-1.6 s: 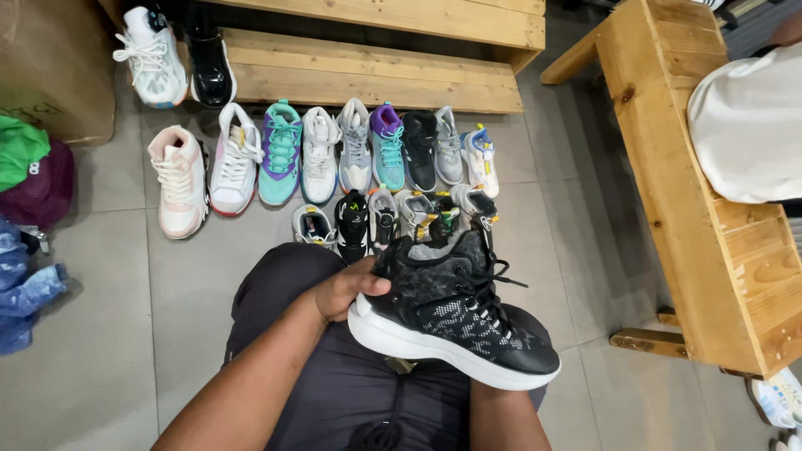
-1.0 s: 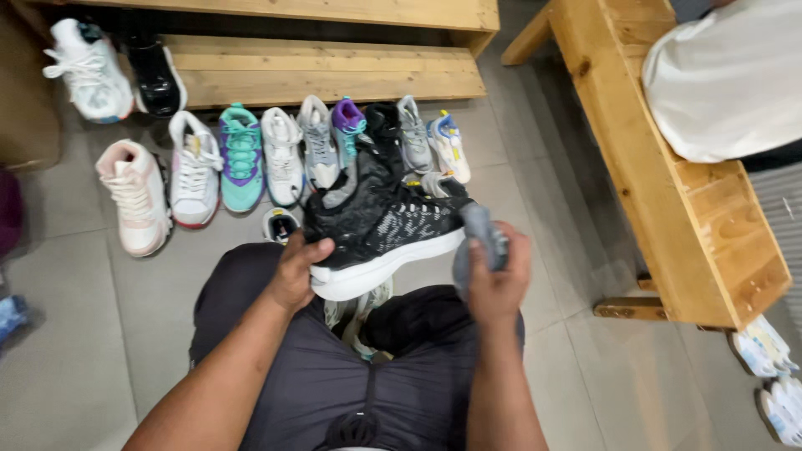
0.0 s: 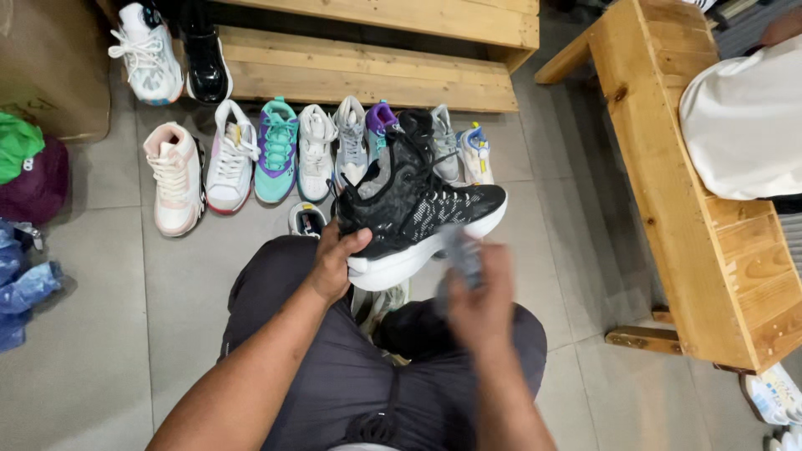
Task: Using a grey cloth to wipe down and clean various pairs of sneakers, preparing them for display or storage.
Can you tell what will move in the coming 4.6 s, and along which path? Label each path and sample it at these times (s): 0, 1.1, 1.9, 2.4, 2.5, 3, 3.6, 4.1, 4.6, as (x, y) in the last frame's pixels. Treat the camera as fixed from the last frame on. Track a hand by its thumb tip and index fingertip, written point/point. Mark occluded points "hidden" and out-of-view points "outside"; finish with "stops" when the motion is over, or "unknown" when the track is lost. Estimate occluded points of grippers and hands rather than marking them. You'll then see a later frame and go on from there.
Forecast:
grey cloth: (459, 257) (343, 357) (456, 264) (418, 291) (339, 379) (370, 337) (448, 273) (388, 293) (460, 271)
left hand: (368, 241)/(375, 214) (377, 247)/(377, 217) (393, 256)/(384, 212) (406, 258)/(385, 216) (405, 257)/(385, 215) (395, 254)/(379, 220) (403, 252)/(382, 215) (404, 251)/(382, 211) (387, 239)/(384, 218)
right hand: (459, 277)/(461, 244) (373, 379)/(336, 361) (459, 293)/(457, 259) (419, 313)/(407, 283) (365, 395)/(332, 383) (383, 357)/(367, 336) (451, 291)/(442, 266) (394, 318)/(375, 294) (454, 285)/(456, 256)

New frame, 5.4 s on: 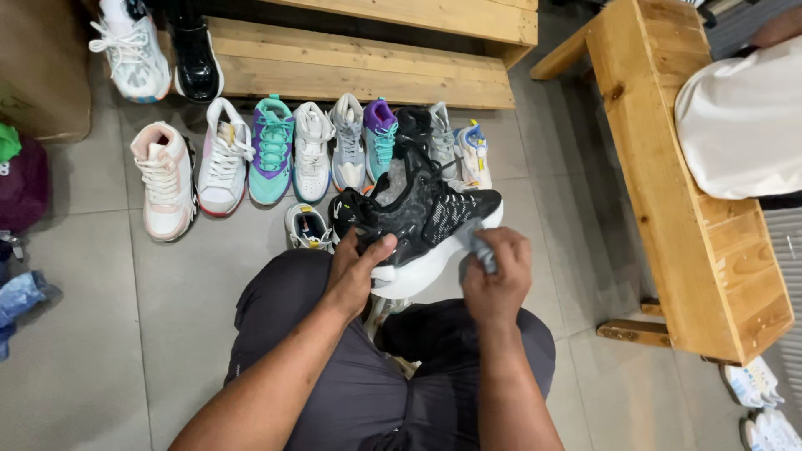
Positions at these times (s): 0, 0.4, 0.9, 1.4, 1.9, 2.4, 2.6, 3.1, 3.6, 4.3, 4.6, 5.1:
black high-top sneaker with white sole: (421, 220) (420, 228) (404, 241) (418, 235) (427, 221) (445, 216) (445, 210) (445, 240) (467, 253) (469, 337) stops
grey cloth: (477, 247) (446, 289) (599, 283) (562, 281) (459, 311) (458, 306) (460, 302) (487, 297) (513, 304) (552, 384) (549, 394) (548, 405)
left hand: (391, 246)/(390, 222) (364, 245)/(380, 235) (320, 248)/(352, 228) (343, 256)/(367, 233) (358, 244)/(378, 222) (380, 246)/(394, 220) (390, 256)/(393, 220) (437, 304)/(416, 220) (462, 348)/(452, 266) (434, 442)/(430, 372) (440, 437)/(446, 361) (438, 434)/(440, 359)
right hand: (485, 265)/(477, 242) (442, 304)/(441, 281) (597, 289)/(605, 276) (560, 285)/(565, 275) (455, 313)/(458, 296) (452, 303)/(467, 280) (463, 293)/(476, 274) (490, 286)/(503, 260) (509, 296)/(519, 262) (559, 391)/(530, 389) (548, 405)/(519, 394) (560, 444)/(508, 395)

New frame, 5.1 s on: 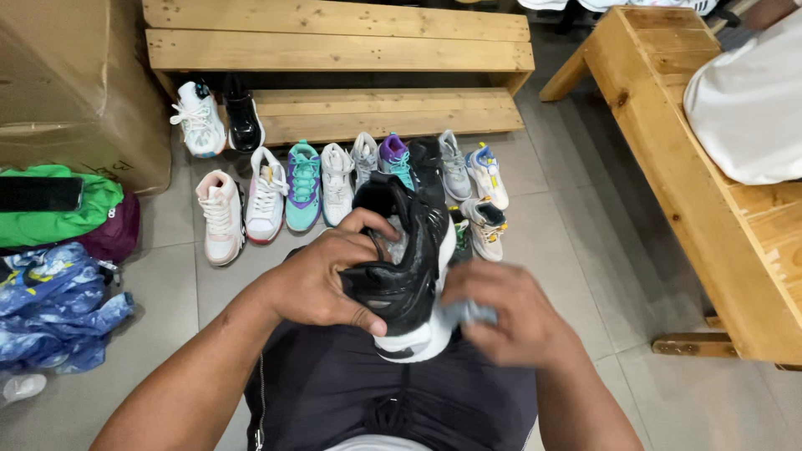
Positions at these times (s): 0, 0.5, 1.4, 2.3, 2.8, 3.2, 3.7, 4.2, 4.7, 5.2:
black high-top sneaker with white sole: (406, 269) (404, 261) (420, 246) (422, 267) (430, 263) (417, 254) (438, 245) (444, 247) (439, 243) (464, 260)
grey cloth: (466, 312) (503, 272) (506, 307) (491, 343) (439, 387) (469, 326) (500, 324) (506, 318) (479, 315) (550, 288)
left hand: (381, 341)/(390, 292) (386, 324)/(382, 274) (444, 279)/(425, 262) (452, 300)/(429, 283) (458, 289)/(430, 280) (454, 284)/(431, 274) (475, 277)/(444, 265) (479, 275)/(444, 267) (476, 276)/(446, 268) (490, 306)/(455, 284)
right hand: (464, 330)/(444, 316) (496, 271)/(487, 253) (497, 298)/(492, 287) (487, 352)/(471, 334) (439, 398)/(425, 375) (466, 348)/(456, 325) (495, 330)/(489, 310) (502, 323)/(493, 302) (470, 358)/(461, 326) (543, 287)/(535, 268)

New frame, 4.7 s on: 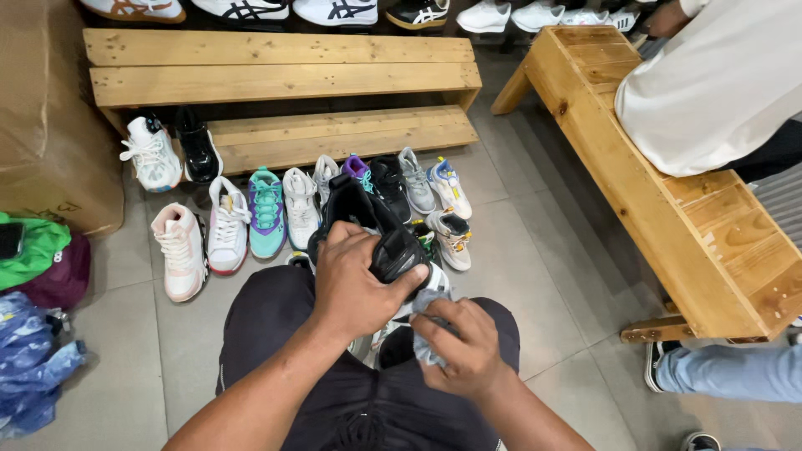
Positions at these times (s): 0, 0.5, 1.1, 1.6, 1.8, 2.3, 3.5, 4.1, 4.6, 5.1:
black high-top sneaker with white sole: (388, 251) (408, 263) (405, 256) (404, 251) (408, 243) (438, 253) (381, 299) (380, 311) (385, 310) (385, 302)
grey cloth: (430, 316) (494, 283) (474, 334) (414, 363) (480, 321) (427, 350) (492, 308) (471, 330) (558, 292) (466, 297)
left hand: (426, 279)/(398, 274) (435, 304)/(403, 287) (441, 288)/(412, 277) (427, 262)/(406, 248) (431, 248)/(395, 253) (446, 249)/(412, 188) (362, 359)/(367, 275) (360, 364)/(368, 291) (365, 363)/(378, 321) (379, 345)/(378, 321)
right hand: (422, 357)/(415, 329) (489, 282)/(478, 265) (470, 337)/(465, 320) (422, 399)/(403, 366) (464, 314)/(492, 266) (425, 320)/(447, 276) (488, 319)/(481, 301) (471, 338)/(458, 324) (589, 275)/(583, 261) (484, 327)/(465, 289)

